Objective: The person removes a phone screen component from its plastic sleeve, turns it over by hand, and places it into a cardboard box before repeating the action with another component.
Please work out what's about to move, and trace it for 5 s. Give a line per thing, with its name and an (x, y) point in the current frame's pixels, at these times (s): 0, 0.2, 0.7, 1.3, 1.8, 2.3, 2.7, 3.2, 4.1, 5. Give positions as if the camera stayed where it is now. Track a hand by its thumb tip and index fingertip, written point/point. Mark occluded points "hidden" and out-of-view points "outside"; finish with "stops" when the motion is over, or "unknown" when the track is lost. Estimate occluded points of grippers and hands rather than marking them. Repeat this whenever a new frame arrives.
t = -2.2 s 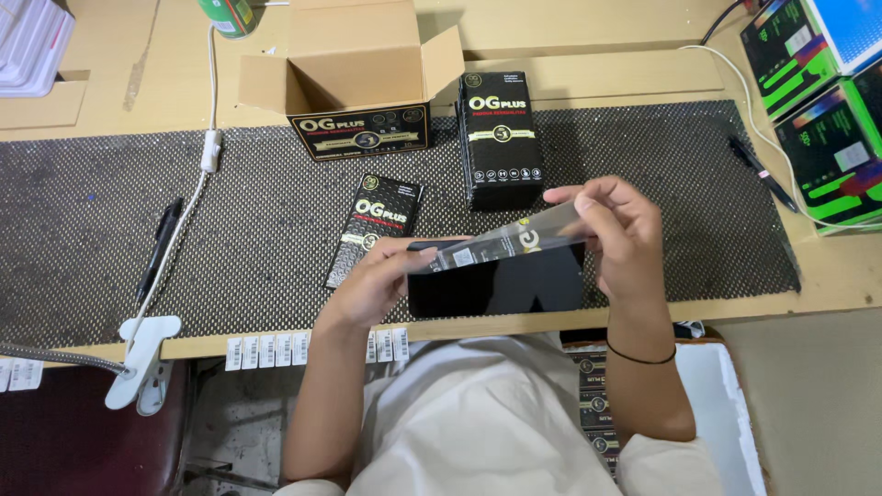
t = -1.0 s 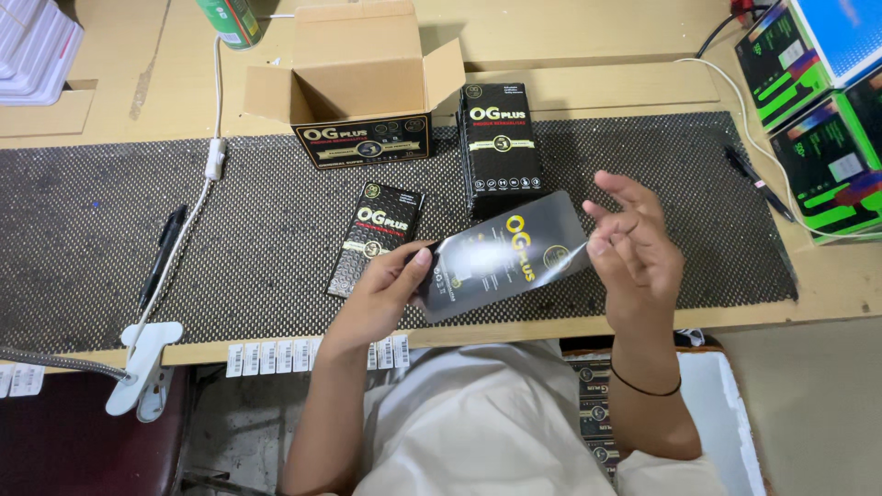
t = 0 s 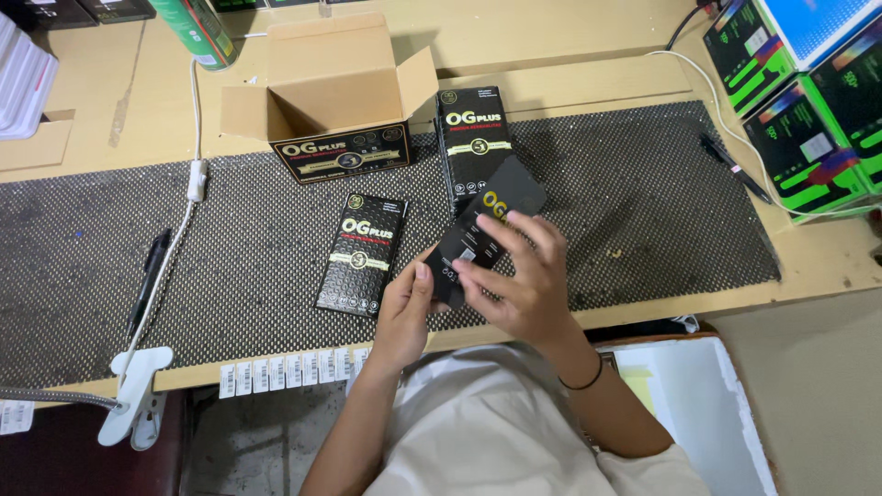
phone screen with orange flex cable: (485, 227) (482, 235) (478, 218) (459, 213) (456, 215) (463, 224) (493, 284) (405, 293) (381, 268) (445, 258)
clear OG Plus printed film: (485, 227) (482, 235) (478, 218) (459, 213) (456, 215) (463, 224) (493, 284) hidden hidden hidden
white barcode sticker: hidden hidden hidden hidden hidden hidden hidden hidden (452, 300) (445, 267)
left hand: (419, 264)/(444, 245) (423, 268)/(447, 249) (411, 271)/(432, 242) (405, 280)/(419, 246) (410, 282)/(422, 247) (408, 286)/(425, 255) (420, 288)/(437, 281) (390, 328)/(393, 279) (377, 299)/(368, 252) (432, 293)/(433, 258)
right hand: (464, 272)/(455, 266) (514, 218)/(508, 215) (520, 247)/(514, 212) (493, 240)/(463, 250) (478, 250)/(465, 250) (502, 220)/(492, 222) (544, 274)/(546, 255) (447, 242)/(433, 224) (438, 330)/(467, 317) (444, 270)/(458, 262)

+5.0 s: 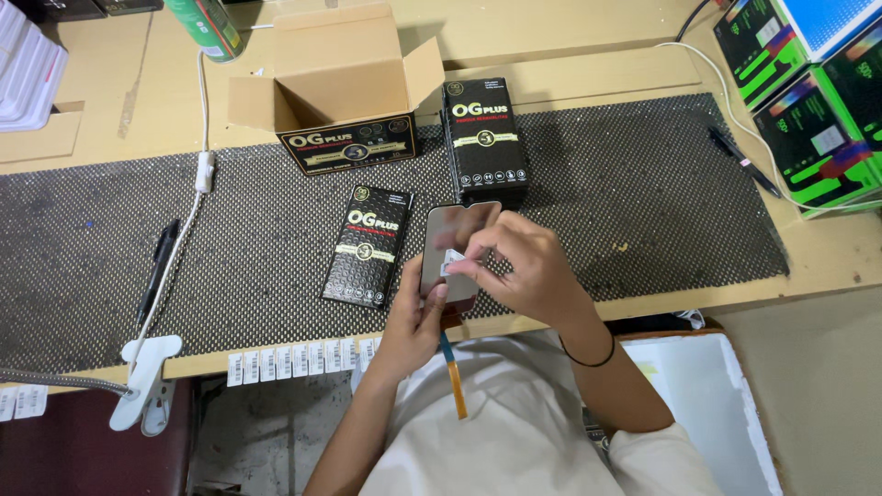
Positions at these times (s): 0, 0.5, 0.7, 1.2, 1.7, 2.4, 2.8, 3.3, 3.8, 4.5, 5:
phone screen with orange flex cable: (452, 251) (455, 251) (447, 254) (479, 255) (553, 199) hidden hidden hidden hidden hidden hidden
black OG Plus sleeve: (368, 245) (368, 245) (368, 245) (368, 245) (411, 243) (438, 229) (345, 90) (379, 113) hidden hidden hidden
phone screen with orange flex cable: hidden hidden hidden hidden hidden hidden hidden hidden hidden (590, 189) (524, 281)
black OG Plus sleeve: (485, 134) (485, 134) (485, 134) (485, 134) (485, 134) (485, 134) (485, 134) (519, 118) (415, 249) (423, 233) (396, 244)
white barcode sticker: (453, 259) (453, 255) (445, 249) (475, 247) (578, 190) hidden hidden hidden hidden hidden hidden
left hand: (440, 285)/(441, 251) (443, 288)/(444, 256) (437, 284)/(433, 249) (449, 281)/(467, 252) (441, 284)/(391, 197) (483, 277)/(429, 178) (327, 90)/(345, 70) (362, 113)/(369, 106) (480, 273)/(372, 184) (450, 263)/(405, 195) (487, 309)/(469, 301)
right hand: (452, 262)/(466, 254) (455, 248)/(465, 241) (457, 242)/(495, 212) (488, 245)/(485, 239) (582, 203)/(641, 175) (485, 245)/(495, 211) (510, 144)/(533, 110) (540, 143)/(547, 130) (470, 306)/(461, 263) (682, 178)/(654, 204) (569, 287)/(554, 267)

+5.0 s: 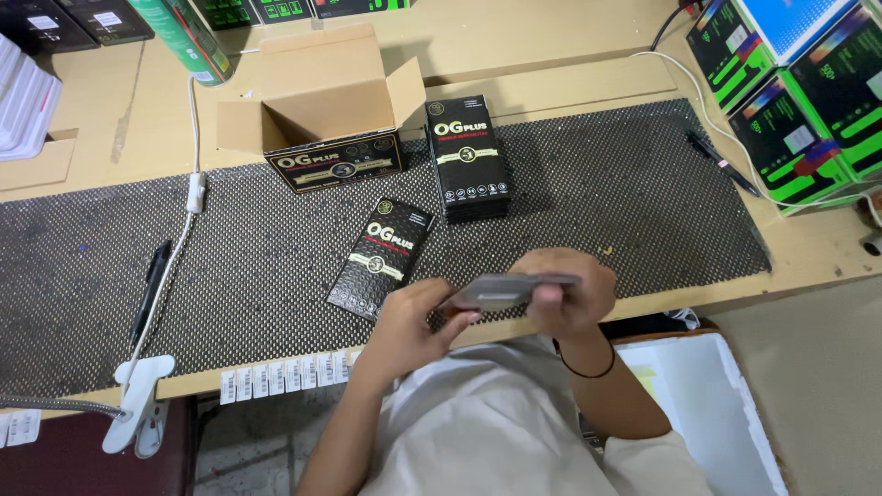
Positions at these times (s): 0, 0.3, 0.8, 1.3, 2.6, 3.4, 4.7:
phone screen with orange flex cable: (507, 289) (476, 227) (478, 215) (469, 218) (504, 157) (489, 159) (412, 279)
left hand: (473, 319)/(456, 311) (483, 317)/(470, 326) (471, 307)/(481, 328) (456, 316)/(473, 330) (484, 357)/(487, 350) (489, 369)/(490, 353) (430, 310)/(428, 297)
right hand: (548, 294)/(535, 275) (470, 258)/(473, 216) (479, 235)/(479, 198) (471, 245)/(470, 206) (502, 179)/(504, 148) (488, 179)/(489, 144) (433, 261)/(417, 292)

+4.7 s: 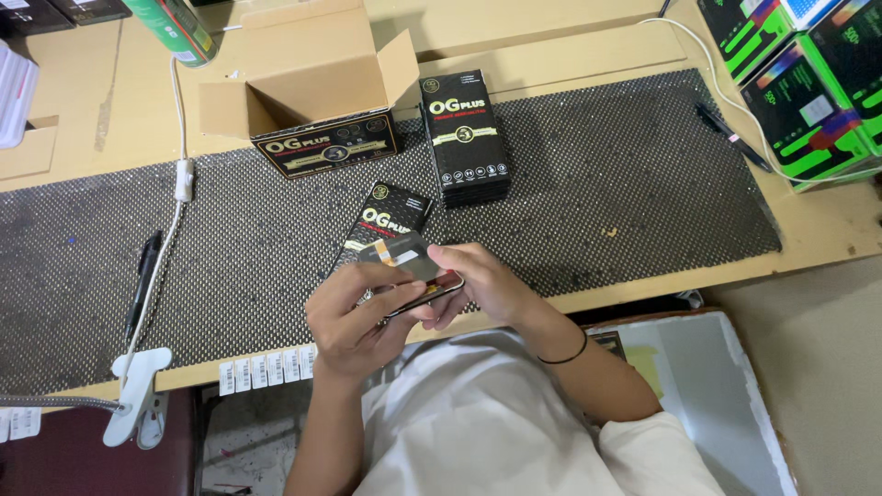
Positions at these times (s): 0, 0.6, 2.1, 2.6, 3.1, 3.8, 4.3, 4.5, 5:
phone screen with orange flex cable: (409, 269) (418, 226) (416, 212) (430, 232) (423, 235) (395, 225) (396, 227) (397, 227) (467, 293)
clear OG Plus printed film: hidden hidden (492, 290) (485, 301) (470, 313) (449, 301) (448, 305) (448, 306) (479, 276)
left hand: (428, 304)/(426, 290) (363, 284)/(364, 259) (424, 304)/(399, 281) (416, 319)/(388, 255) (407, 317)/(387, 268) (405, 295)/(373, 250) (397, 302)/(370, 263) (395, 306)/(370, 263) (430, 311)/(441, 257)
right hand: (432, 248)/(416, 281) (478, 215)/(495, 170) (561, 245)/(563, 235) (558, 262)/(560, 252) (541, 277)/(543, 268) (524, 269)/(527, 263) (523, 269)/(526, 264) (524, 269)/(526, 262) (539, 231)/(542, 235)

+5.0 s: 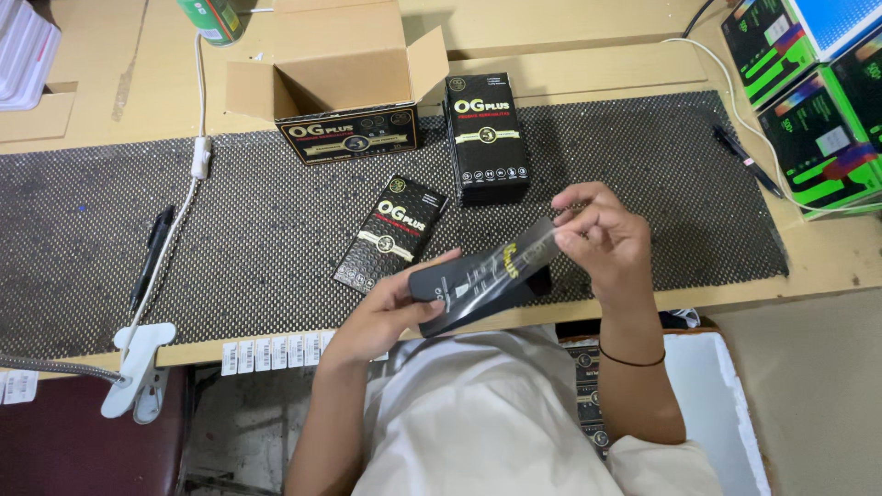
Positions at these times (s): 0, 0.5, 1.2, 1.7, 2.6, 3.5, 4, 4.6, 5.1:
phone screen with orange flex cable: (480, 289) (477, 284) (463, 288) (469, 265) (480, 219) (494, 231) (493, 300) (310, 252) (362, 249)
clear OG Plus printed film: (493, 273) (486, 250) (461, 262) (475, 261) (480, 219) (494, 231) hidden hidden hidden
white barcode sticker: hidden hidden hidden hidden hidden hidden hidden (370, 346) (448, 272)
left hand: (441, 305)/(456, 251) (412, 261)/(442, 234) (393, 246)/(431, 226) (394, 257)/(420, 249) (411, 248)/(441, 235) (429, 255)/(461, 238) (431, 298)/(480, 295) (284, 301)/(296, 260) (378, 312)/(357, 257)
right hand: (558, 232)/(560, 237) (564, 222)/(564, 234) (553, 245)/(557, 257) (559, 241)/(563, 252) (478, 274)/(474, 266) (558, 215)/(548, 190) (528, 276)/(548, 252) (374, 369)/(372, 334) (439, 280)/(474, 292)

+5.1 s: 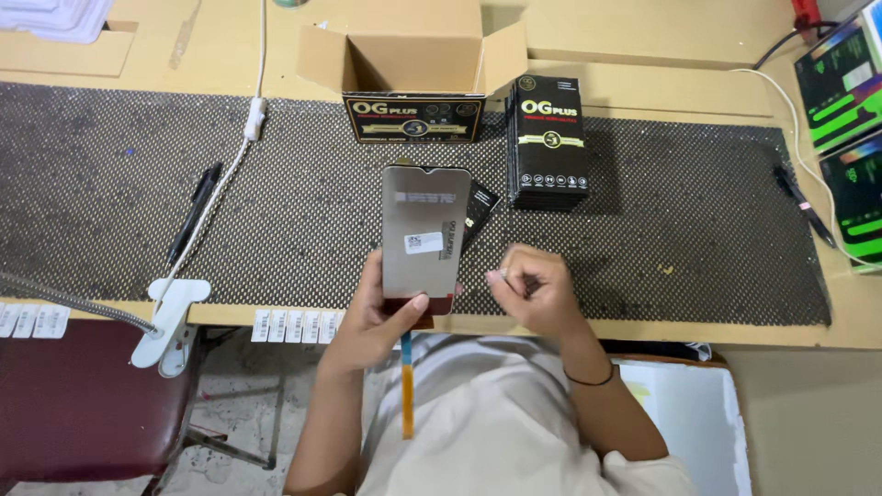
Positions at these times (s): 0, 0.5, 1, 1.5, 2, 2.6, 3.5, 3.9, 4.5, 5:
phone screen with orange flex cable: (423, 238) (515, 265) (553, 266) (618, 231) (640, 221) hidden hidden hidden hidden hidden
black OG Plus sleeve: (478, 209) (478, 209) (478, 209) (481, 230) (537, 268) (531, 238) (441, 57) (452, 85) stops
black OG Plus sleeve: (551, 135) (551, 135) (551, 135) (551, 135) (551, 135) (551, 135) (600, 134) (570, 173) (510, 255) (536, 286)
white barcode sticker: (499, 274) (552, 254) (562, 253) (650, 217) (681, 218) hidden hidden hidden hidden hidden
left hand: (430, 305)/(416, 246) (501, 320)/(513, 275) (526, 324)/(533, 275) (500, 259)/(436, 192) (526, 298)/(513, 232) (501, 246)/(487, 184) (410, 60)/(428, 38) (475, 93)/(467, 58) (558, 294)/(473, 190) (517, 307)/(559, 261)
right hand: (488, 280)/(522, 298) (542, 246)/(560, 233) (540, 261)/(568, 226) (655, 224)/(707, 198) (700, 234)/(751, 223) (538, 250)/(555, 213) (627, 156)/(625, 147) (555, 239)/(581, 203) (501, 334)/(522, 303) (579, 294)/(581, 290)

